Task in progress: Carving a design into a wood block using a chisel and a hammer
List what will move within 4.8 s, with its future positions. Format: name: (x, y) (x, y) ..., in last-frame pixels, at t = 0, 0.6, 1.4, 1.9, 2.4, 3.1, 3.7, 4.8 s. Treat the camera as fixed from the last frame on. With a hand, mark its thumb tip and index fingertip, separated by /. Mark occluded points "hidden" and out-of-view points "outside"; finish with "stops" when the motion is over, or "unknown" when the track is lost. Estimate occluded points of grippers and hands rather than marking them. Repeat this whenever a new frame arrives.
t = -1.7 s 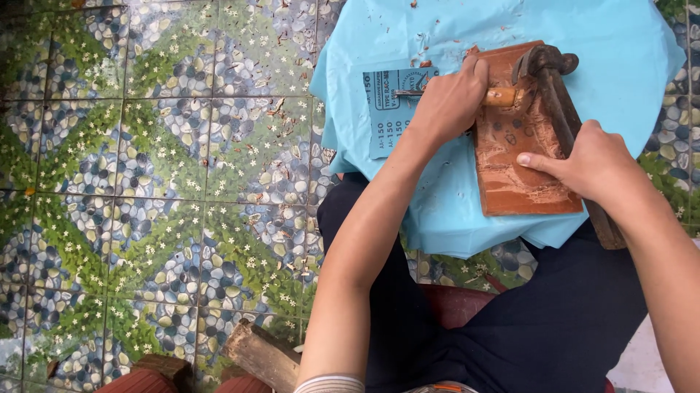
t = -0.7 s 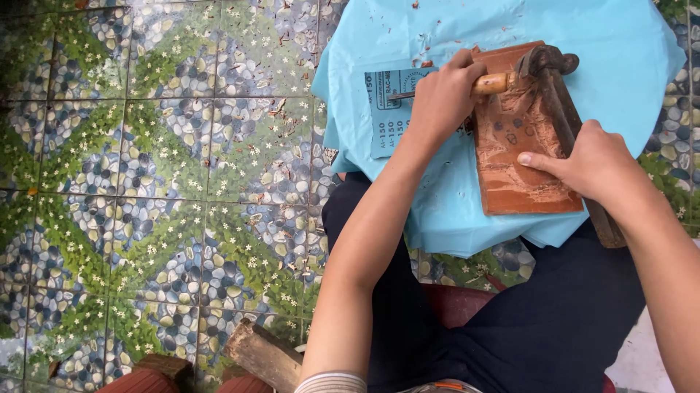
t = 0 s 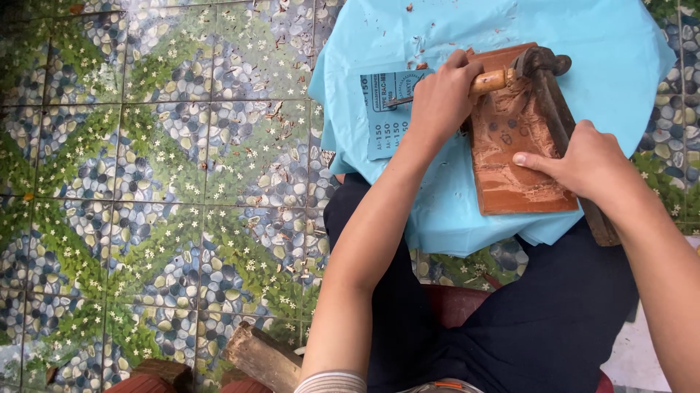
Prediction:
wooden-handled chisel: (459, 88) (443, 118) (506, 161) (491, 144) (510, 153) (573, 218) (571, 212) (565, 169)
claw hammer with dark wooden handle: (564, 135) (566, 138) (620, 251) (618, 245) (615, 244) (621, 246) (613, 252) (601, 240)
left hand: (469, 84)/(475, 79) (474, 83)/(456, 122) (557, 153)/(505, 172) (536, 121)/(502, 151) (562, 155)/(507, 165) (603, 234)/(597, 218) (600, 212)/(582, 213) (601, 164)/(581, 172)
right hand: (516, 160)/(575, 148) (515, 156)/(566, 146) (597, 251)/(597, 261) (588, 248)/(587, 252) (582, 249)/(585, 255) (595, 251)/(596, 247) (586, 249)/(582, 251) (575, 248)/(575, 257)

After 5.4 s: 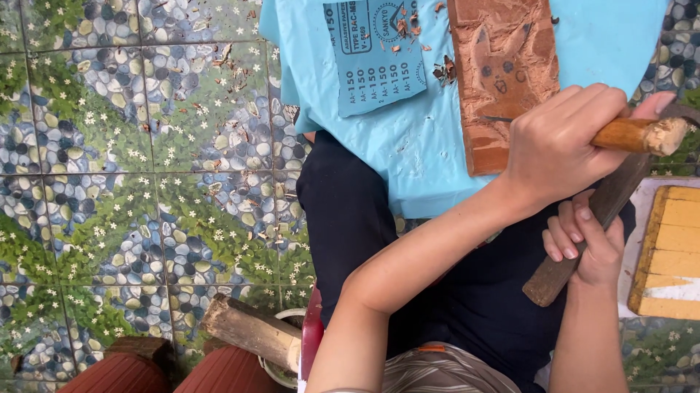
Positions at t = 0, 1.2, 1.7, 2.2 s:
claw hammer with dark wooden handle: (610, 198) (609, 199) (610, 198) (696, 312)
left hand: (661, 107)/(596, 136) (649, 116)/(604, 139) (649, 111)/(605, 136) (649, 115)/(610, 139)
right hand: (578, 210)/(581, 220) (577, 210)/(581, 223) (576, 211)/(580, 224) outside/(684, 329)

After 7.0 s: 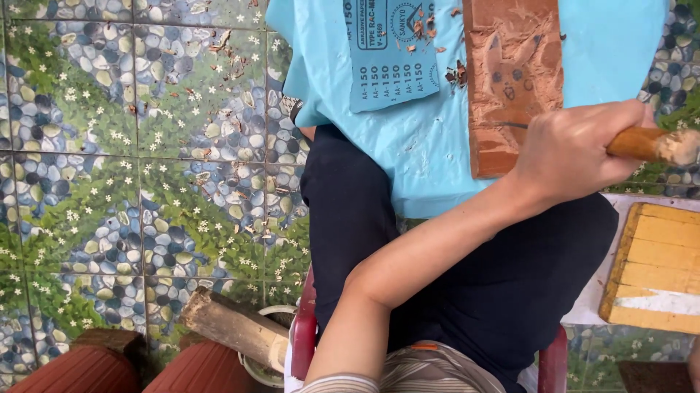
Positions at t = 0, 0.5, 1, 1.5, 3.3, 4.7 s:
wooden-handled chisel: (599, 139) (600, 135) (599, 135) (592, 128) (595, 133) (582, 127)
claw hammer with dark wooden handle: hidden hidden (676, 369) (679, 360) hidden outside
left hand: (631, 129)/(633, 142) (623, 133)/(633, 134) (625, 136)/(635, 130) (620, 134)/(625, 122) (625, 141)/(627, 134) (613, 137)/(609, 131)

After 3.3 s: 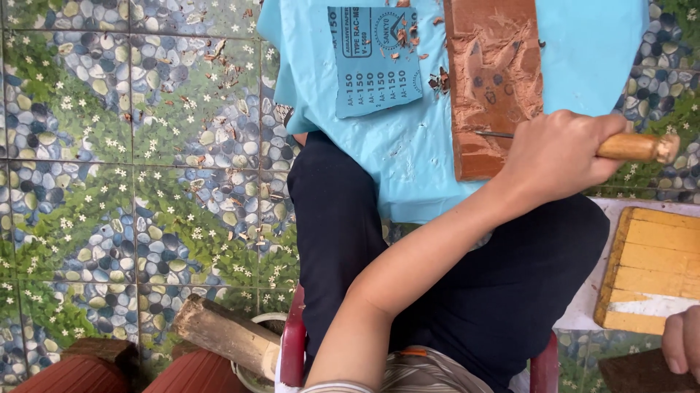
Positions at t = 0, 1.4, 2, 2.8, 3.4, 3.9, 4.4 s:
wooden-handled chisel: (582, 143) (569, 137) (572, 133) (551, 149) (565, 149) (557, 134) (571, 137)
claw hammer with dark wooden handle: hidden (699, 334) (699, 345) (661, 282) (644, 256) (660, 310) (637, 342)
left hand: (611, 151)/(613, 144) (600, 147)/(596, 141) (594, 143)/(595, 142) (575, 151)/(572, 148) (607, 152)/(587, 147) (599, 118)/(578, 141) (598, 146)/(593, 140)

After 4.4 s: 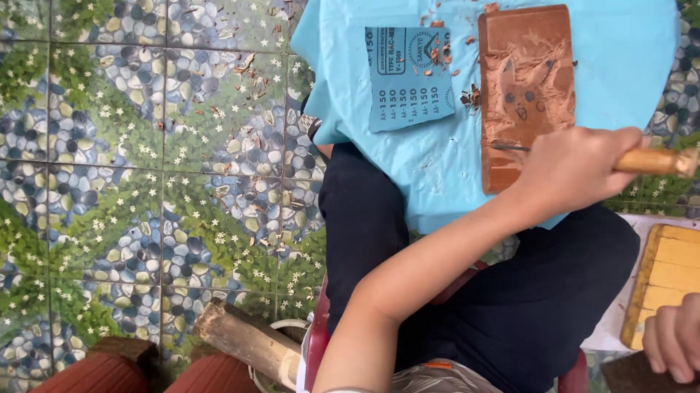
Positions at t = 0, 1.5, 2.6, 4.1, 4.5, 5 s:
wooden-handled chisel: (599, 157) (607, 178) (604, 170) (597, 154) (579, 153) (596, 153)
claw hammer with dark wooden handle: (673, 366) (694, 348) (679, 330) outside (696, 265) (667, 252)
left hand: (627, 166)/(622, 160) (610, 163)/(650, 166) (644, 191)/(627, 162) (627, 171)/(596, 154) (618, 165)/(590, 146) (629, 167)/(617, 147)
right hand: outside outside/(691, 331) (681, 299)/(669, 317) outside (675, 265)/(663, 277) (647, 249)/(636, 259)

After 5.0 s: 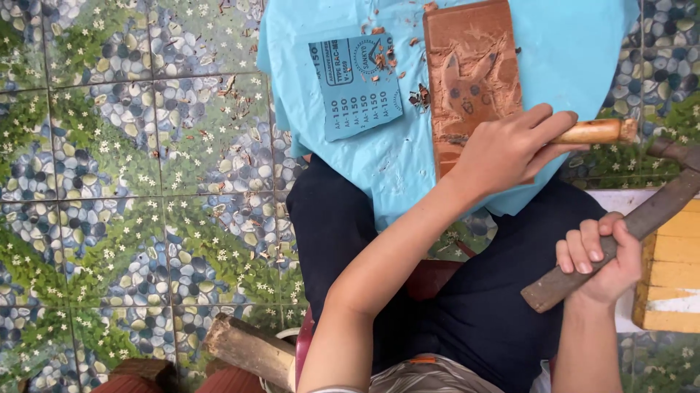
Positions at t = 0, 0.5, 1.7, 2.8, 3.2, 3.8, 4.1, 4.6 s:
wooden-handled chisel: (545, 135) (550, 141) (554, 150) (546, 168) (555, 175) (556, 172) (549, 164) (550, 154)
claw hammer with dark wooden handle: (634, 227) (641, 233) (638, 233) (637, 233) (638, 233) (638, 232) (637, 232) (639, 240)
left hand: (576, 146)/(564, 127) (582, 154)/(572, 138) (589, 166)/(572, 143) (578, 197)/(565, 174) (586, 203)/(577, 178) (586, 197)/(579, 174) (581, 187)/(580, 159) (584, 178)/(571, 157)

